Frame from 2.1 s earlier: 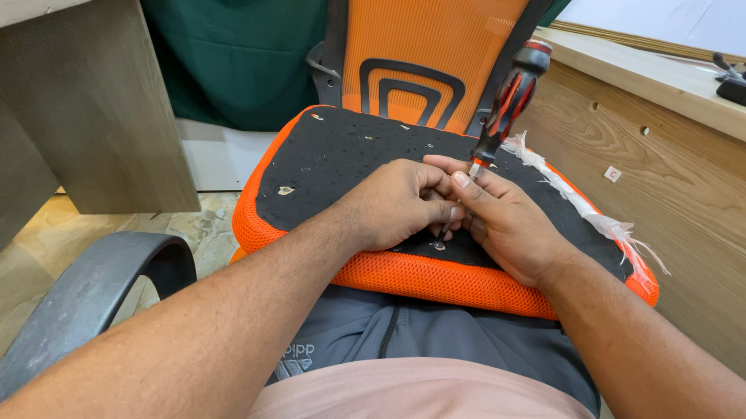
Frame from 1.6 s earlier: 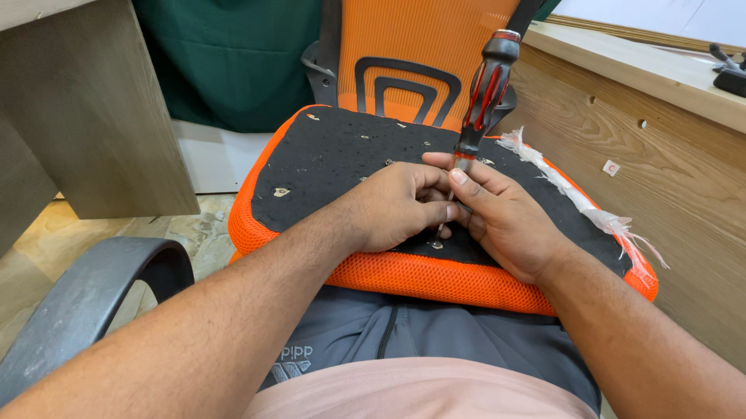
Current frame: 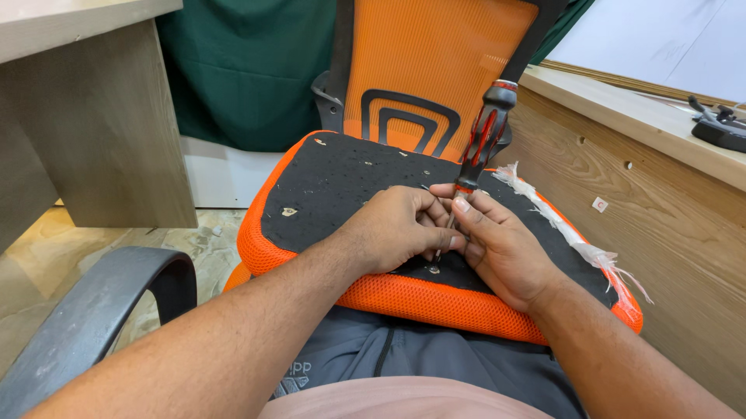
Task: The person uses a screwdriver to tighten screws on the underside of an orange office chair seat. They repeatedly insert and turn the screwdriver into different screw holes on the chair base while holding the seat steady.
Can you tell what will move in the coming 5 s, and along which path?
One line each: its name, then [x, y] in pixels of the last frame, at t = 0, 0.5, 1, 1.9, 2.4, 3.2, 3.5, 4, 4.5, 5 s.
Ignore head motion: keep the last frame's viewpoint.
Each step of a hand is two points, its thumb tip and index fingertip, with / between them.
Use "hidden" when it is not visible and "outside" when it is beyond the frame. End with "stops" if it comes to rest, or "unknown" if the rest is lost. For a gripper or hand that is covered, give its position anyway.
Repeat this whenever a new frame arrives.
left hand: [455, 243]/[445, 240] [453, 244]/[455, 235] [454, 245]/[452, 246] [455, 242]/[452, 246] [457, 246]/[437, 241] [456, 238]/[462, 239] [456, 249]/[451, 246] [457, 243]/[451, 240] [453, 243]/[447, 236] [457, 242]/[448, 234]

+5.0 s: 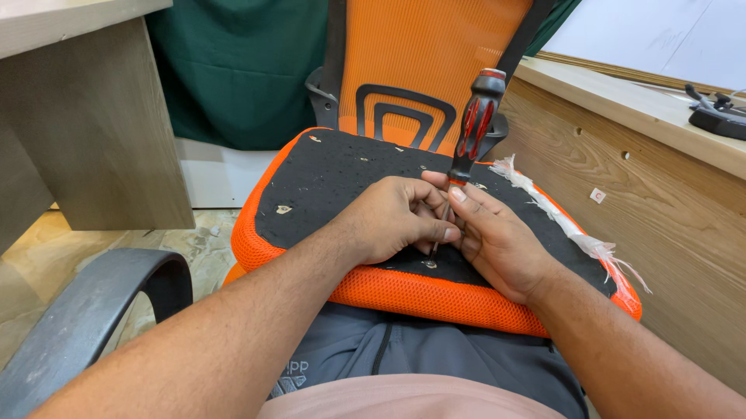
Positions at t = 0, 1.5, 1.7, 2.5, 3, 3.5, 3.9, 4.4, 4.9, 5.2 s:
left hand: [454, 234]/[445, 226] [451, 225]/[446, 224] [452, 229]/[443, 226] [457, 235]/[437, 230] [450, 243]/[444, 236] [447, 261]/[436, 253] [449, 222]/[456, 226] [451, 220]/[453, 225] [452, 229]/[446, 231] [451, 224]/[452, 227]
right hand: [458, 189]/[425, 181] [462, 190]/[428, 185] [459, 188]/[424, 187] [475, 179]/[430, 187] stops

